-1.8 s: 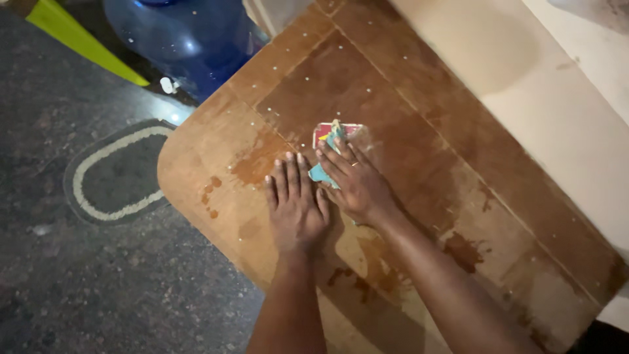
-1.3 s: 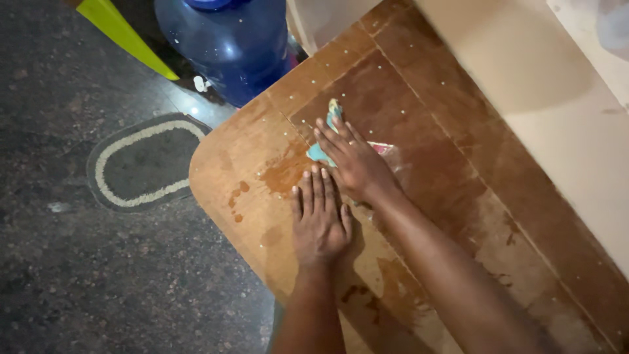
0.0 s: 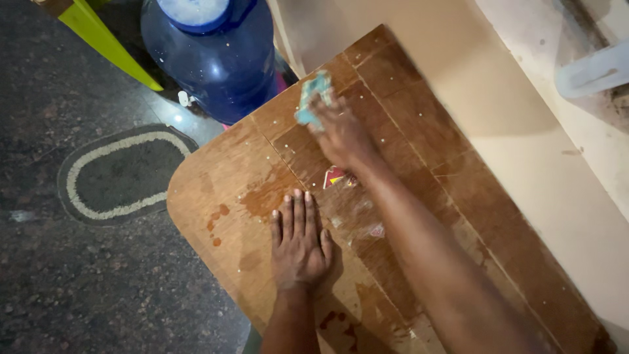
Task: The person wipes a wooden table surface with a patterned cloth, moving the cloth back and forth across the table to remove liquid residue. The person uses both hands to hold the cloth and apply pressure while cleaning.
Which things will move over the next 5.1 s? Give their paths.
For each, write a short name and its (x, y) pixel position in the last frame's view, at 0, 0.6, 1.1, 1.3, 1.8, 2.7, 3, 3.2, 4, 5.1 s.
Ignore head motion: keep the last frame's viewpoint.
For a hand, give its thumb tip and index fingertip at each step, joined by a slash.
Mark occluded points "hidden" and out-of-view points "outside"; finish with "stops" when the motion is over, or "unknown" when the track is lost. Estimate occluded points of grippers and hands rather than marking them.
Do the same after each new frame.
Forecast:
teal and cream patterned cloth: (316, 101) (372, 134) (347, 144) (349, 143) (351, 145) (394, 143) (393, 142) (393, 140) (379, 108) (419, 133)
right hand: (312, 126)/(313, 100) (387, 130)/(382, 126) (369, 180)/(371, 142) (378, 169)/(381, 154) (390, 184)/(390, 174) (462, 131)/(464, 126) (366, 151)/(386, 113) (364, 141)/(381, 107) (364, 103)/(373, 71) (408, 127)/(416, 98)

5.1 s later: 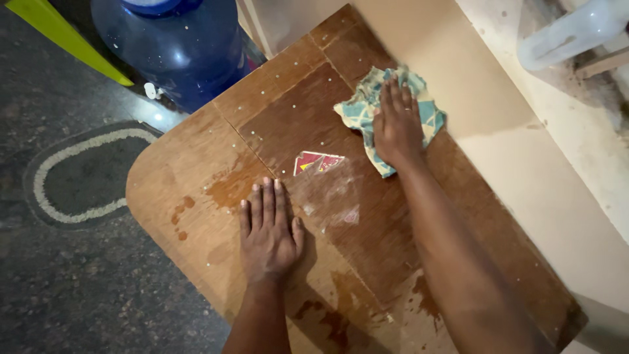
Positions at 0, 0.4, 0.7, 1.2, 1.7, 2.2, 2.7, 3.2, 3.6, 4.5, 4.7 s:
teal and cream patterned cloth: (390, 116) (402, 129) (414, 142) (433, 166) (435, 165) (401, 118) (391, 105) (397, 111) (382, 86) (377, 79) (382, 92)
right hand: (379, 111)/(386, 81) (390, 123)/(399, 93) (403, 136)/(411, 107) (420, 161)/(428, 133) (419, 159)/(428, 132) (387, 113)/(394, 84) (375, 99)/(382, 68) (381, 110)/(387, 81) (362, 76)/(368, 48) (360, 81)/(363, 49) (363, 92)/(365, 65)

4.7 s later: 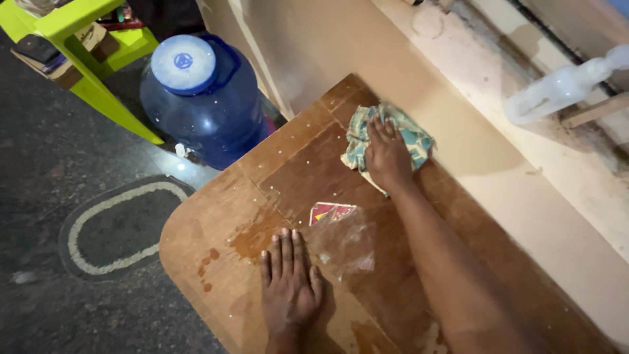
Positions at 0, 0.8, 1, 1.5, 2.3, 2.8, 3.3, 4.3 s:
teal and cream patterned cloth: (387, 144) (334, 122) (322, 133) (351, 114) (387, 172) (377, 186) (359, 169) (288, 159)
right hand: (370, 145)/(370, 122) (319, 122)/(318, 101) (304, 134)/(302, 113) (337, 112)/(335, 93) (372, 171)/(375, 146) (359, 190)/(361, 165) (341, 174)/(342, 150) (272, 164)/(265, 144)

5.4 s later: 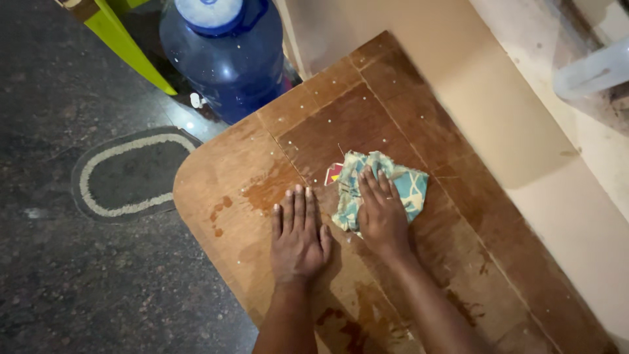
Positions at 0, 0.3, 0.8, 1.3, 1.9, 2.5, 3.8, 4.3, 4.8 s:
teal and cream patterned cloth: (379, 191) (376, 193) (339, 161) (341, 164) (386, 212) (416, 162) (450, 187) (480, 221) (518, 262)
right hand: (363, 203)/(360, 175) (361, 198)/(356, 176) (323, 171)/(316, 151) (331, 178)/(325, 159) (374, 220)/(370, 198) (403, 166)/(400, 146) (437, 191)/(441, 168) (466, 228)/(471, 202) (501, 266)/(508, 241)

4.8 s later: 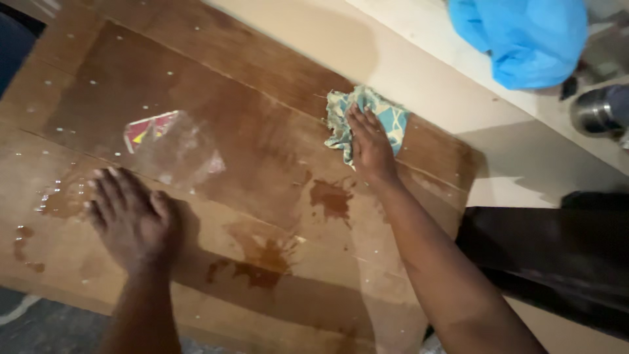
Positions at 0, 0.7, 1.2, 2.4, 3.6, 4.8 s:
teal and cream patterned cloth: (366, 124) (405, 146) (378, 125) (309, 80) (305, 77) (385, 125)
left hand: (158, 191)/(112, 166) (165, 188)/(124, 168) (229, 173)/(185, 153) stops
right hand: (357, 136)/(347, 110) (396, 155)/(390, 135) (368, 134)/(357, 116) (301, 87)/(290, 65) (292, 84)/(282, 63) (371, 128)/(368, 104)

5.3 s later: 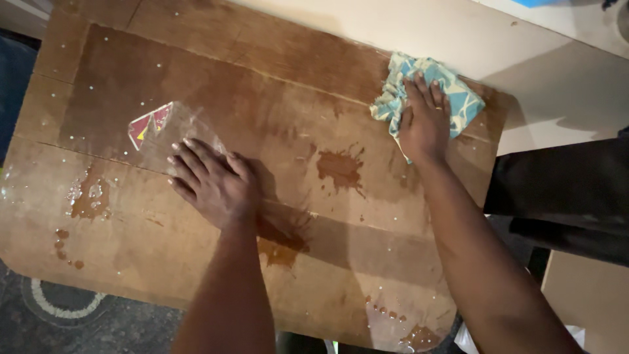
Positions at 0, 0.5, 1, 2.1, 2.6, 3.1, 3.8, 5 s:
teal and cream patterned cloth: (428, 100) (455, 118) (471, 128) (431, 98) (481, 121) (475, 150) (464, 232) (465, 175)
left hand: (231, 154)/(186, 140) (230, 153)/(185, 138) (231, 155)/(187, 140) (232, 152)/(187, 138) (232, 152)/(186, 139) (232, 153)/(188, 137) (287, 179)/(255, 148) (372, 224)/(336, 191)
right hand: (412, 109)/(407, 81) (439, 126)/(439, 96) (458, 119)/(477, 102) (417, 104)/(421, 71) (466, 125)/(478, 97) (478, 149)/(476, 128) (433, 240)/(466, 217) (451, 181)/(454, 158)

